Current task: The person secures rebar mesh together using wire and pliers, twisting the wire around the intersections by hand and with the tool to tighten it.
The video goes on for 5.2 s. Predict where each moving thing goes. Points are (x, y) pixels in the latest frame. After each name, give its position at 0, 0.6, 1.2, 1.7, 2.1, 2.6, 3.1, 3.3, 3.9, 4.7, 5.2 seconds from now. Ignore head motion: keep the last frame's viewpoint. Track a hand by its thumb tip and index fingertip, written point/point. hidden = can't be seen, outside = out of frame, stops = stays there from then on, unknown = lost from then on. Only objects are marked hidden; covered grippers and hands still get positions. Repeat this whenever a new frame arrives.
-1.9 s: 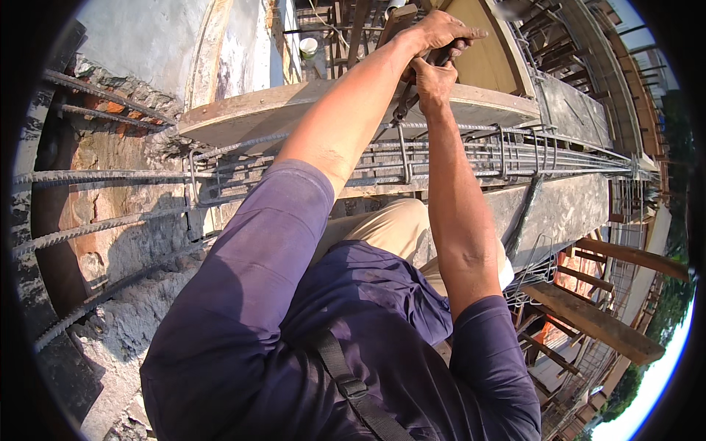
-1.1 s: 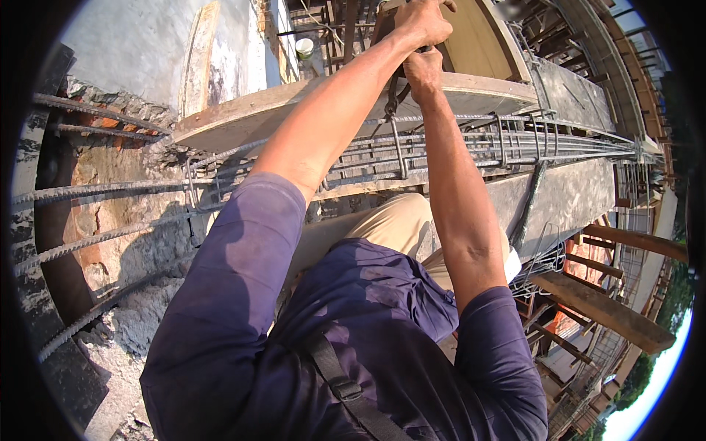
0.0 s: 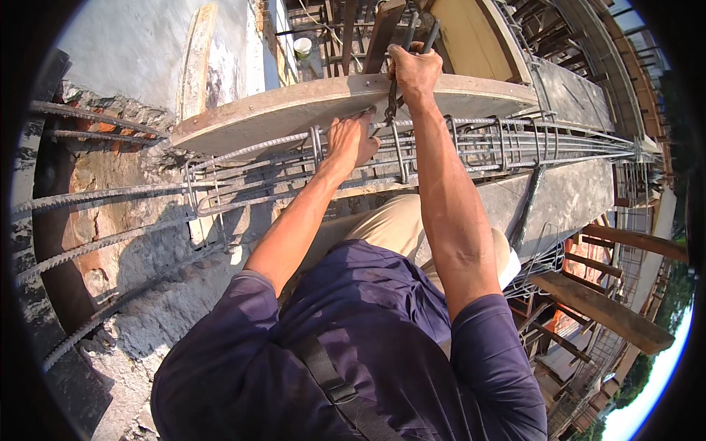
black steel pincer pliers: (404, 66) (415, 77) (402, 75) (405, 88) (423, 94) (446, 101) (467, 110) (502, 147) (531, 213) hidden hidden
short piece of thin tie wire: hidden hidden hidden hidden hidden hidden hidden hidden (425, 186) (341, 133) (285, 103)
left hand: (375, 130)/(372, 117) (374, 131)/(376, 129) (420, 52)/(388, 6) (459, 31)/(456, 28) (470, 22)/(460, 32) (463, 12)/(448, 30) (431, 131)/(413, 119) (455, 164)/(454, 159) (428, 187)/(429, 190) (385, 124)/(385, 111) (308, 118)/(302, 120)
right hand: (393, 48)/(399, 54) (414, 49)/(413, 59) (399, 50)/(407, 55) (387, 57)/(397, 51) (396, 51)/(407, 53) (393, 49)/(402, 55) (489, 82)/(474, 86) (534, 124)/(514, 128) (587, 214)/(563, 190) (440, 277)/(441, 282) (444, 268)/(446, 273)

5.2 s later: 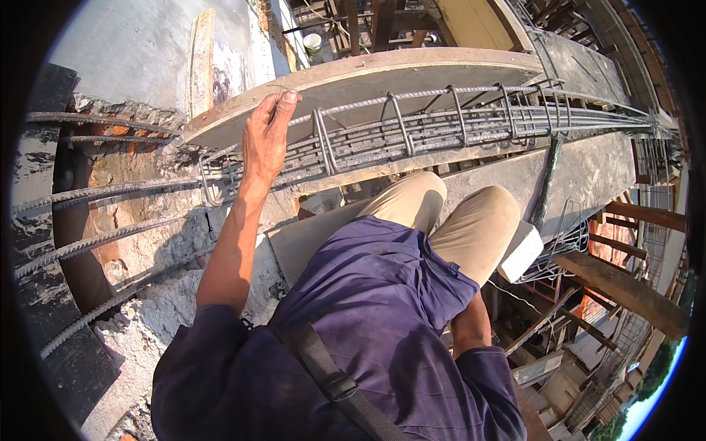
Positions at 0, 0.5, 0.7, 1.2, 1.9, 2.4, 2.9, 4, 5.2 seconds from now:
rectangular steel rebar stirrup: (321, 142) (326, 140) (320, 141) (297, 150) (291, 152) (290, 149) (289, 150) (244, 163) (241, 162)
rectangular steel rebar stirrup: (328, 141) (328, 141) (328, 141) (326, 140) (342, 131) (333, 136) (333, 136) (284, 152) (283, 152)
left hand: (304, 99)/(302, 103) (331, 147)/(327, 149) (323, 148)/(318, 151) (300, 152)/(300, 158) (295, 154)/(297, 162) (297, 156)/(300, 157) (272, 155)/(270, 155) (248, 163)/(248, 165) (247, 164)/(249, 165)
right hand: (465, 249)/(467, 254) (487, 238)/(490, 244) (538, 227)/(539, 232) (342, 146)/(355, 136) (342, 143)/(352, 141) (295, 163)/(307, 147) (297, 171)/(300, 157) stops

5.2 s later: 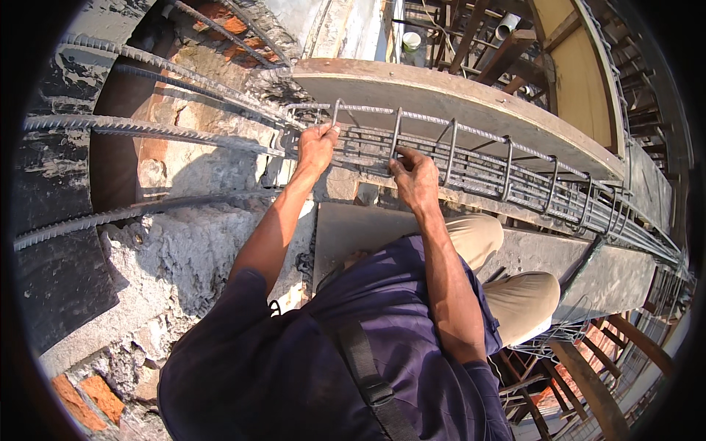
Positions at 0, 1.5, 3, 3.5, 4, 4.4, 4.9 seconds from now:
rectangular steel rebar stirrup: (334, 125) (308, 126) (313, 124) (312, 126) (319, 124) (308, 125) (385, 139)
rectangular steel rebar stirrup: (395, 139) (394, 139) (386, 138) (381, 137) (379, 137) (386, 138) (451, 147)
left hand: (339, 130)/(339, 131) (315, 128)/(307, 133) (321, 130)/(312, 126) (317, 129)/(307, 126) (325, 130)/(315, 126) (320, 130)/(306, 118) (384, 142)/(378, 145)
right hand: (395, 162)/(400, 150) (393, 163)/(399, 149) (386, 160)/(391, 148) (381, 159)/(388, 147) (379, 158)/(385, 146) (389, 161)/(394, 149) (412, 158)/(424, 141)

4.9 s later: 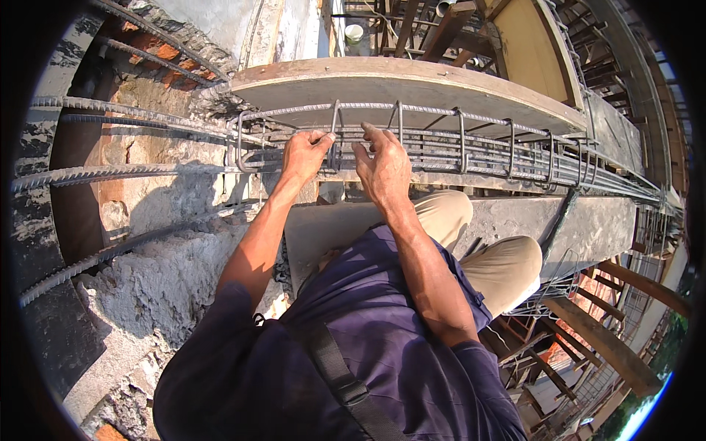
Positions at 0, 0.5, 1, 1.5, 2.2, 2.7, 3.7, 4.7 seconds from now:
rectangular steel rebar stirrup: (334, 135) (323, 133) (320, 133) (317, 133) (295, 129) (295, 135) stops
rectangular steel rebar stirrup: (400, 130) (392, 132) (388, 131) stops
short piece of thin tie wire: hidden hidden hidden hidden hidden (381, 147) (372, 153) (374, 164)
left hand: (334, 137)/(329, 141) (323, 137)/(321, 141) (320, 136)/(318, 142) (318, 137)/(317, 142) (322, 140)/(307, 138) (389, 163)/(379, 144) (367, 161)/(367, 160) (370, 173)/(375, 167)
right hand: (363, 148)/(372, 129) (395, 138)/(398, 134) (395, 138)/(395, 134) (396, 138)/(396, 133) (395, 139)/(397, 134) (395, 143)/(397, 137) (388, 127)/(384, 131) (384, 148)/(390, 148)

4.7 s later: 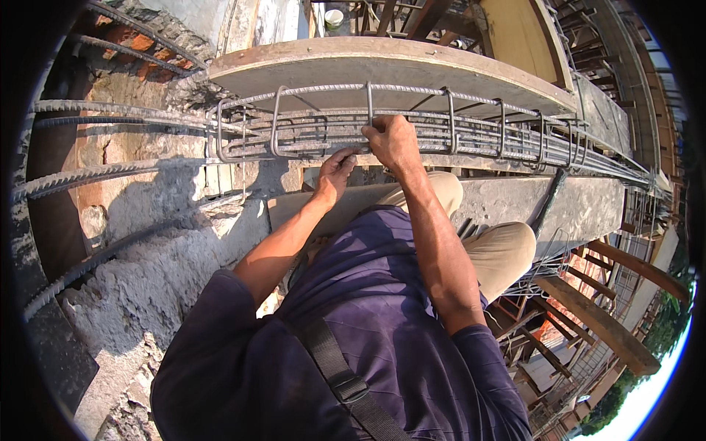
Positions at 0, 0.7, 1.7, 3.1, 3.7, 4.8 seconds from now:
left hand: (355, 156)/(360, 151) (367, 149)/(371, 139) (361, 139)/(364, 128) (379, 151)/(381, 151) (372, 149)/(374, 147) (379, 155)/(379, 152)
right hand: (369, 130)/(375, 130) (375, 128)/(380, 130) (377, 129)/(389, 118) (376, 135)/(382, 97) (372, 135)/(370, 129) (375, 131)/(373, 126)

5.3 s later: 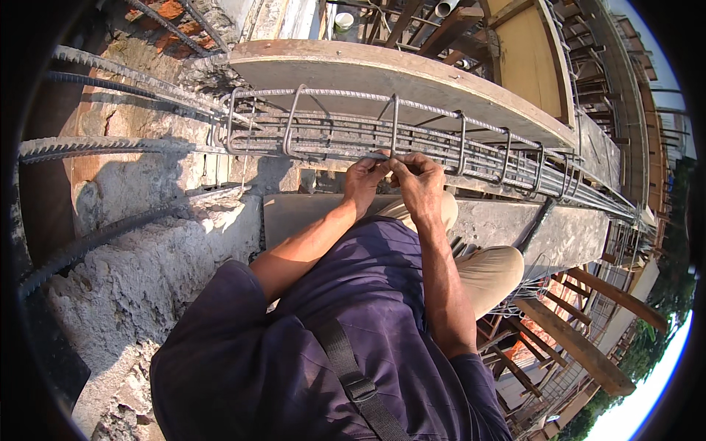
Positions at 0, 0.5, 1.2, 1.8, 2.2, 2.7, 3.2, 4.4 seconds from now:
left hand: (390, 163)/(391, 157) (391, 164)/(390, 157) (387, 163)/(388, 156) (388, 166)/(386, 169) (387, 165)/(387, 168) (391, 163)/(389, 168) (394, 162)/(390, 169) (374, 171)/(373, 167)
right hand: (399, 164)/(396, 163) (400, 172)/(400, 177) (405, 171)/(407, 172) (403, 174)/(403, 177) (397, 166)/(394, 172) (390, 166)/(390, 166) (400, 161)/(394, 148) (396, 168)/(399, 167)

